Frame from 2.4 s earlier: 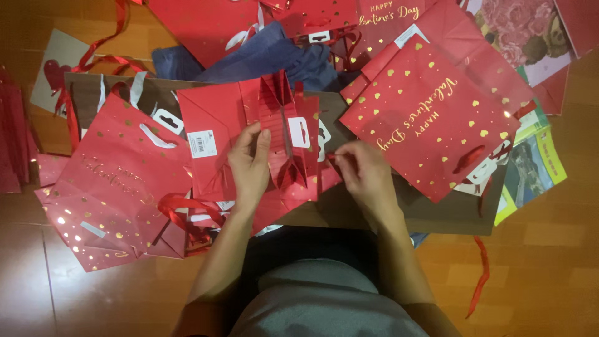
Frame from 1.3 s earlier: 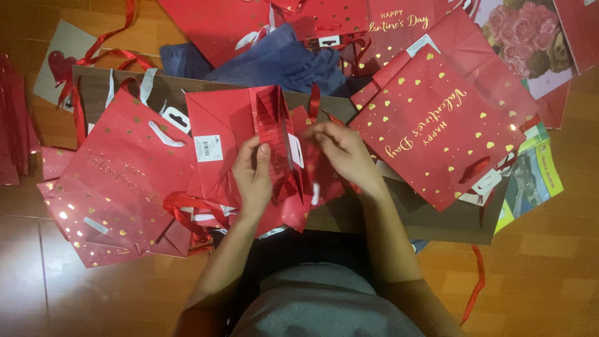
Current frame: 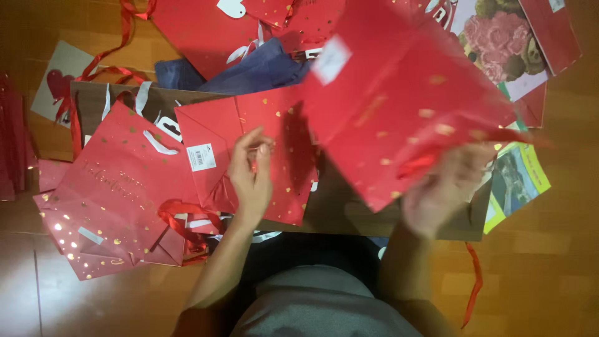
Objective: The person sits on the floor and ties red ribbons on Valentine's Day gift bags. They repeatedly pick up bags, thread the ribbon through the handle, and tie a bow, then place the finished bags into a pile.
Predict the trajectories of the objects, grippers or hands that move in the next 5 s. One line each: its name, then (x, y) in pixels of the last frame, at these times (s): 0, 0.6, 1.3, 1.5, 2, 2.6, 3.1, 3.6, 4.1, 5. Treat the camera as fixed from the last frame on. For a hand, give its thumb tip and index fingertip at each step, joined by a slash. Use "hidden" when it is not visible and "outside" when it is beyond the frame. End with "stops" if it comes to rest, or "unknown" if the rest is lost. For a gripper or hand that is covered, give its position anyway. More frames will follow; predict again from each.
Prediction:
red Valentine gift bag: (402, 103) (290, 125) (296, 137) (297, 136) (295, 144) (295, 140) (295, 141) (295, 142) (297, 140) (302, 143)
left hand: (267, 144)/(265, 129) (321, 165)/(309, 125) (319, 178)/(332, 152) (317, 183)/(332, 156) (307, 180)/(321, 153) (302, 166)/(310, 141) (304, 172)/(312, 145) (302, 170)/(311, 143) (306, 171)/(315, 145) (310, 175)/(322, 150)
right hand: (454, 152)/(466, 146) (363, 148)/(345, 140) (328, 174)/(328, 162) (330, 167)/(334, 162) (326, 178)/(323, 157) (379, 171)/(390, 135) (330, 190)/(326, 171) (369, 197)/(355, 166) (345, 195)/(334, 156) (329, 183)/(335, 153)

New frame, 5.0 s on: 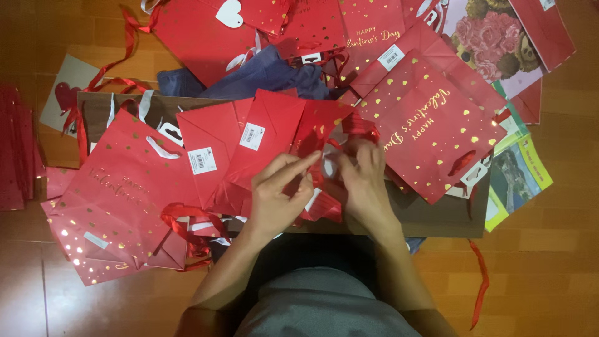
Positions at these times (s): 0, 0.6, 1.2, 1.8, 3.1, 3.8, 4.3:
red Valentine gift bag: (298, 146) (298, 147) (298, 146) (297, 146) (381, 122) (427, 122) (427, 122)
left hand: (306, 176)/(316, 150) (302, 173)/(308, 144) (309, 174)/(317, 147) (311, 175)/(319, 148) (360, 180)/(371, 171) (413, 189)/(425, 176) (335, 144)/(339, 132)
right hand: (326, 185)/(330, 154) (343, 171)/(380, 132) (349, 170)/(344, 164) (354, 168)/(358, 140) (453, 166)/(440, 165) (476, 162)/(490, 141) (348, 134)/(347, 117)

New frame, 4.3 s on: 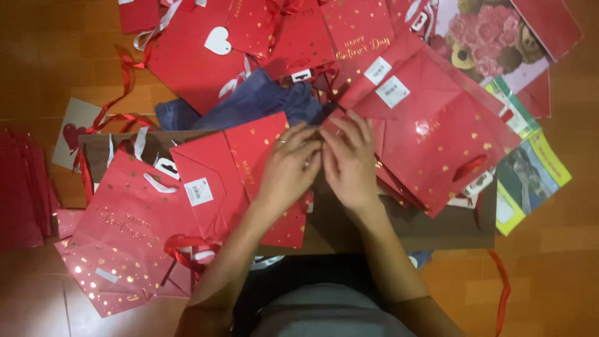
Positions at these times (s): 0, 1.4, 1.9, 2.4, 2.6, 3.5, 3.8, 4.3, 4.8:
red ribbon: hidden (264, 100) (217, 130) (147, 134) (85, 131) (38, 126) (49, 95) (104, 82) (81, 86)
bunch of red and white ribbons: (124, 84) (124, 84) (124, 84) (124, 84) (124, 84) (108, 103) (110, 94) (138, 77) (107, 108)
left hand: (316, 154)/(319, 142) (250, 104)/(250, 76) (198, 178)/(188, 160) (112, 184)/(108, 172) (77, 177)/(61, 160) (96, 140)/(64, 120) (84, 109)/(84, 110) (118, 61)/(122, 48) (112, 131)/(101, 113)
right hand: (326, 144)/(323, 128) (271, 114)/(265, 102) (218, 108)/(204, 111) (128, 139)/(119, 141) (85, 146)/(74, 147) (34, 133)/(35, 134) (40, 101)/(40, 106) (100, 51)/(93, 53) (74, 58)/(66, 65)

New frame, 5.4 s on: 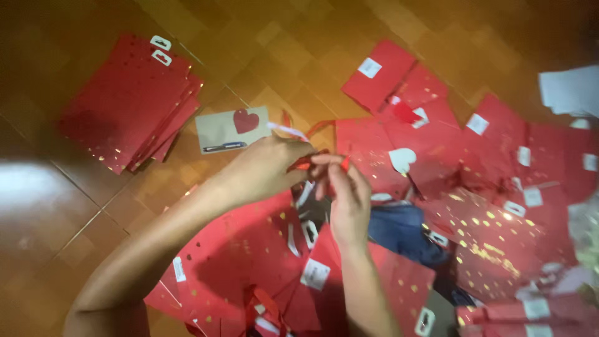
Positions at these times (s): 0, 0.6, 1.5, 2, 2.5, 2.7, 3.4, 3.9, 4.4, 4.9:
red Valentine gift bag: (374, 290) (374, 290) (374, 290) (374, 290) (374, 290) (374, 290) (333, 274) (346, 272) (346, 271) (351, 270)
red ribbon: (332, 163) outside outside outside outside outside outside outside outside outside
bunch of red and white ribbons: (298, 140) outside outside stops
left hand: (299, 175)/(304, 163) outside outside outside outside outside outside outside outside outside
right hand: (337, 168)/(319, 163) outside/(380, 336) outside outside outside outside outside outside outside outside

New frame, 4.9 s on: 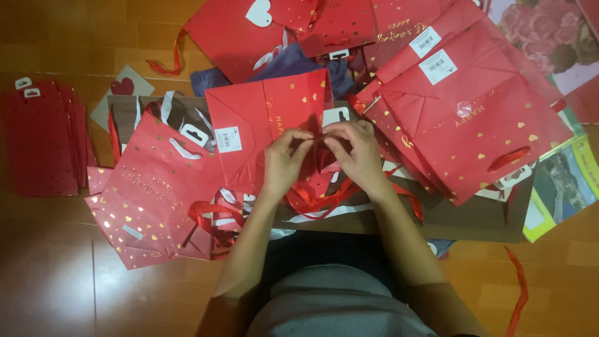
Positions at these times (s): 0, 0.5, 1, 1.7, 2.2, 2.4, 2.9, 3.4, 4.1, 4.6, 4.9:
red Valentine gift bag: (271, 134) (272, 134) (264, 137) (258, 140) (251, 140) (251, 141) (256, 142) (258, 142) (257, 142) (256, 137) (283, 104)
red ribbon: (318, 139) (308, 130) (283, 126) (275, 123) (292, 136) (291, 141) (294, 136) (291, 122) (327, 103) (304, 113) (343, 105)
left hand: (310, 140)/(309, 136) (289, 124)/(291, 122) (230, 115)/(234, 108) (248, 97)/(255, 90) (301, 116)/(299, 104) (300, 115)/(286, 109) (301, 111)/(284, 105) (284, 96)/(293, 97) (299, 108)/(302, 105) (299, 109)/(303, 105) (292, 136)/(297, 130)
right hand: (329, 139)/(329, 131) (329, 149)/(331, 122) (324, 144)/(319, 121) (303, 148)/(308, 144) (320, 120)/(317, 98) (319, 117)/(315, 106) (312, 115)/(307, 102) (326, 99)/(326, 97) (360, 81)/(358, 75) (313, 133)/(323, 127) (357, 120)/(358, 120)

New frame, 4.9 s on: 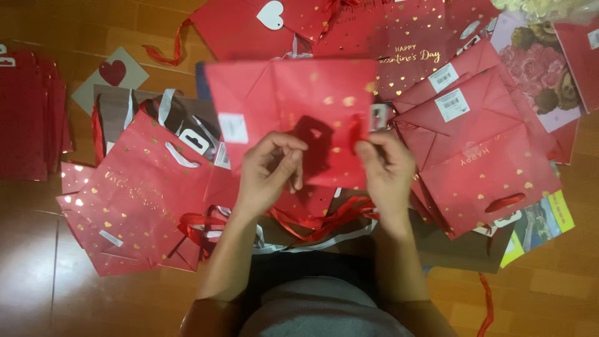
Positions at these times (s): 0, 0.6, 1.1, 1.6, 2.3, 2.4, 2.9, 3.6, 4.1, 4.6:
red Valentine gift bag: (292, 124) (473, 127) stops
red Valentine gift bag: (295, 198) (271, 162) (246, 152) (245, 151) (245, 151) (245, 151) (245, 151) (242, 151) (263, 146) (261, 146)
red ribbon: (356, 134) (523, 171) (511, 168) stops
red ribbon: hidden hidden (339, 197) (325, 180) (344, 161) (347, 161) (331, 165) (331, 153) (320, 160) (318, 161)
left hand: (296, 155)/(302, 149) (330, 179)/(321, 157) (314, 169)/(313, 150) (315, 166)/(323, 163) (305, 157)/(307, 149) (309, 160)/(306, 155) (319, 167)/(319, 162) (301, 172)/(292, 149) (305, 161)/(307, 148) (310, 164)/(308, 158)
right hand: (361, 144)/(362, 143) (547, 195)/(542, 199) (377, 173)/(379, 167) (338, 187)/(342, 182) (381, 167)/(380, 168) (386, 167)/(386, 167) (330, 170)/(333, 159) (331, 154)/(334, 153) (322, 160)/(325, 156) (324, 157)/(327, 160)

